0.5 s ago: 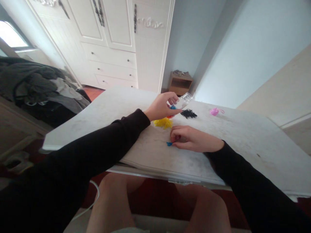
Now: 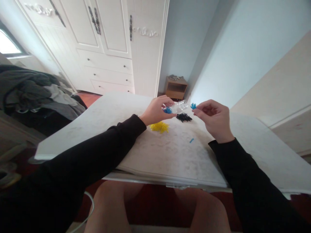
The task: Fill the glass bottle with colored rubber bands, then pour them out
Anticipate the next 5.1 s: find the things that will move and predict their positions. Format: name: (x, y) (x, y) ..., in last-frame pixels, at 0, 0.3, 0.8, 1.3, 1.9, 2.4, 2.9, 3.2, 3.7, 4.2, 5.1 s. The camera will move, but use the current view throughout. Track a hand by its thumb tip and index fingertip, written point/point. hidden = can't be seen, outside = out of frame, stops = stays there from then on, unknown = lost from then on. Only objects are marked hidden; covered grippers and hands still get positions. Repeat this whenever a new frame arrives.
small clear glass bottle: (176, 108) (176, 111) (176, 111) (171, 103) (175, 111) (175, 111) (173, 105) (174, 106) (173, 110) (173, 112) (173, 112)
bunch of blue rubber bands: (193, 106) (186, 109) (181, 113) hidden hidden hidden hidden hidden hidden hidden hidden
single blue rubber band: (191, 140) (191, 140) (191, 140) (192, 141) (190, 110) hidden hidden hidden hidden hidden hidden
bunch of black rubber bands: hidden hidden hidden hidden hidden hidden hidden (181, 116) (188, 110) (182, 114) (182, 113)
left hand: (175, 115)/(174, 107) (175, 116)/(176, 108) (175, 116)/(176, 108) (174, 107)/(168, 103) (174, 116)/(175, 109) (176, 116)/(176, 109) (175, 111)/(171, 105) (175, 113)/(173, 106) (170, 115)/(171, 108) (170, 116)/(173, 109) (171, 117)/(173, 110)
right hand: (190, 111)/(194, 111) (188, 110)/(189, 111) (191, 110)/(190, 110) (193, 141)/(192, 139) (191, 112)/(192, 113) (189, 109)/(190, 111) (184, 119)/(181, 115) (185, 116)/(183, 115) (188, 110)/(189, 109) (181, 114)/(184, 112) (183, 112)/(182, 113)

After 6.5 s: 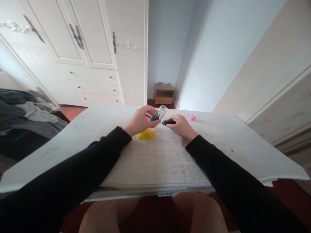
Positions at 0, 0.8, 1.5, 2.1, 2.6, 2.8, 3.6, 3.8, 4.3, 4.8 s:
bunch of black rubber bands: (168, 122) (168, 115) (165, 117) (165, 118) (164, 119) (163, 119) (163, 114) (159, 111) hidden hidden
left hand: (160, 121)/(157, 116) (153, 120)/(154, 114) (156, 123)/(157, 116) (156, 123)/(157, 116) (157, 124)/(159, 117) (157, 124)/(159, 117) (159, 121)/(157, 117) (159, 119)/(156, 115) (157, 118)/(154, 113) (158, 122)/(159, 117)
right hand: (167, 125)/(165, 123) (169, 118)/(170, 116) (164, 119)/(167, 118) (165, 119)/(168, 118) (165, 118)/(169, 119) (165, 117)/(169, 119) (172, 108)/(174, 111) (174, 107)/(174, 109) (176, 108)/(184, 105) (168, 114)/(175, 116)

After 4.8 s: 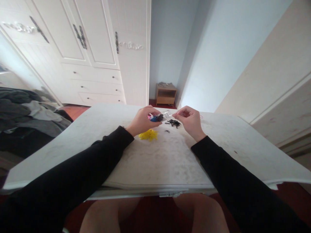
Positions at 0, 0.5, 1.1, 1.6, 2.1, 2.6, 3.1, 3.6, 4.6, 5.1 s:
left hand: (160, 122)/(161, 117) (161, 122)/(161, 117) (160, 123)/(162, 117) (162, 118)/(159, 113) (164, 126)/(166, 121) (164, 125)/(165, 120) (161, 120)/(161, 114) (162, 121)/(161, 116) (159, 122)/(160, 116) (161, 117)/(159, 112)
right hand: (171, 114)/(178, 115) (174, 114)/(178, 110) (171, 117)/(173, 113) (177, 111)/(175, 111) (163, 127)/(161, 125) (167, 121)/(163, 123) (167, 125)/(168, 125) (167, 124)/(166, 124) (170, 115)/(171, 116) (178, 111)/(176, 112)

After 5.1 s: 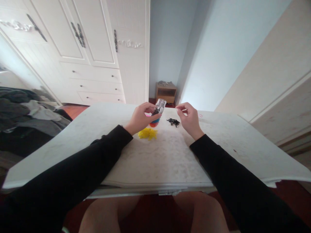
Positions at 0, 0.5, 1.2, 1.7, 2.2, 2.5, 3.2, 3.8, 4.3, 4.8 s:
bunch of black rubber bands: hidden (174, 121) (173, 113) (169, 116) (166, 117) (165, 117) hidden hidden hidden hidden
left hand: (160, 116)/(158, 111) (159, 118)/(157, 112) (157, 119)/(158, 114) (158, 122)/(160, 115) (158, 122)/(161, 116) (159, 122)/(162, 117) (159, 117)/(154, 113) (158, 119)/(156, 114) (160, 116)/(156, 112) (160, 115)/(155, 110)
right hand: (177, 110)/(176, 111) (175, 124)/(176, 122) (176, 116)/(176, 114) (170, 118)/(172, 115) (167, 117)/(169, 118) (167, 116)/(169, 117) (187, 115)/(187, 118) (213, 103)/(213, 108) (244, 122)/(243, 127) (256, 118)/(249, 122)

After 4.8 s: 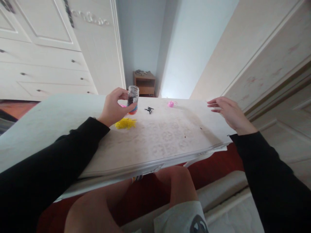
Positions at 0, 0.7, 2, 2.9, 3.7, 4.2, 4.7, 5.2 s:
few black rubber bands: hidden hidden (167, 122) (167, 120) (164, 119) (167, 121) (166, 123) (151, 102)
left hand: (136, 104)/(130, 99) (134, 105)/(130, 99) (135, 105)/(131, 100) (134, 106)/(130, 100) (135, 106)/(131, 101) (135, 107)/(131, 101) (135, 107)/(131, 101) (137, 110)/(137, 104)
right hand: (213, 100)/(209, 105) (151, 115)/(148, 109) (166, 121)/(165, 120) (172, 121)/(171, 121) (166, 119)/(167, 119) (169, 121)/(169, 122) (168, 124)/(167, 123) (151, 103)/(151, 104)

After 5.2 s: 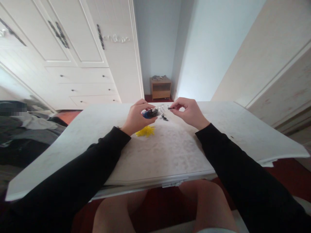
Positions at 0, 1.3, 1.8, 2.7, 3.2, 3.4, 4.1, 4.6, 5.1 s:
single black rubber band: hidden hidden (161, 121) (161, 121) (160, 121) (163, 114) (162, 108) (158, 108) hidden
left hand: (156, 117)/(156, 110) (154, 112)/(151, 106) (151, 115)/(151, 108) (156, 120)/(156, 112) (154, 111)/(150, 107) (153, 110)/(149, 106) (152, 112)/(150, 106) (152, 115)/(152, 107) (156, 116)/(155, 109)
right hand: (170, 109)/(170, 110) (167, 118)/(166, 120) (167, 114)/(168, 115) (162, 112)/(166, 114) (161, 121)/(162, 121) (164, 115)/(164, 117) (164, 110)/(163, 111) (159, 107)/(159, 111) (157, 111)/(154, 115)

